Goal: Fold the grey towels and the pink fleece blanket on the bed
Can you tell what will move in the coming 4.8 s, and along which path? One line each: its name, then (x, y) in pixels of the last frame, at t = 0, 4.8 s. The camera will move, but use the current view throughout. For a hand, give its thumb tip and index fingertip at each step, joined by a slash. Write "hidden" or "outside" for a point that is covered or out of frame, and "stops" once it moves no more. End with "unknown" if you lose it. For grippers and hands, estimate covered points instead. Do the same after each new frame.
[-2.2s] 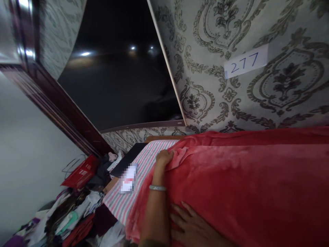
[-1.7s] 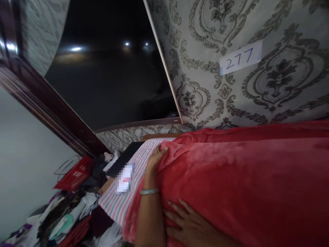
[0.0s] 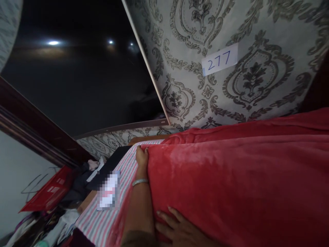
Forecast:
pink fleece blanket: (252, 189) (302, 187)
left hand: (145, 148)/(142, 145) (183, 158)/(181, 146)
right hand: outside/(151, 246) (267, 231)/(267, 220)

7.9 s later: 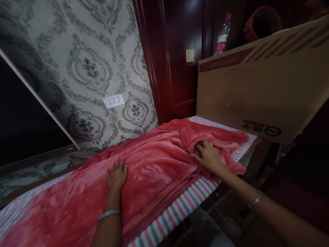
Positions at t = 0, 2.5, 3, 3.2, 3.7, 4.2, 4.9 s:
pink fleece blanket: (147, 172) (173, 152) (167, 163) (157, 167) (152, 178) (149, 177) (166, 163)
left hand: (124, 166)/(123, 162) (146, 147)/(143, 140) (184, 123)/(178, 122) (157, 145)/(151, 143) (154, 152)/(150, 150) (147, 162)/(144, 155) (162, 174)/(161, 155)
right hand: (193, 153)/(193, 148) (230, 43)/(224, 47) (186, 119)/(179, 111) (181, 182)/(175, 172) (169, 209)/(169, 186) (215, 182)/(210, 183) (223, 153)/(222, 154)

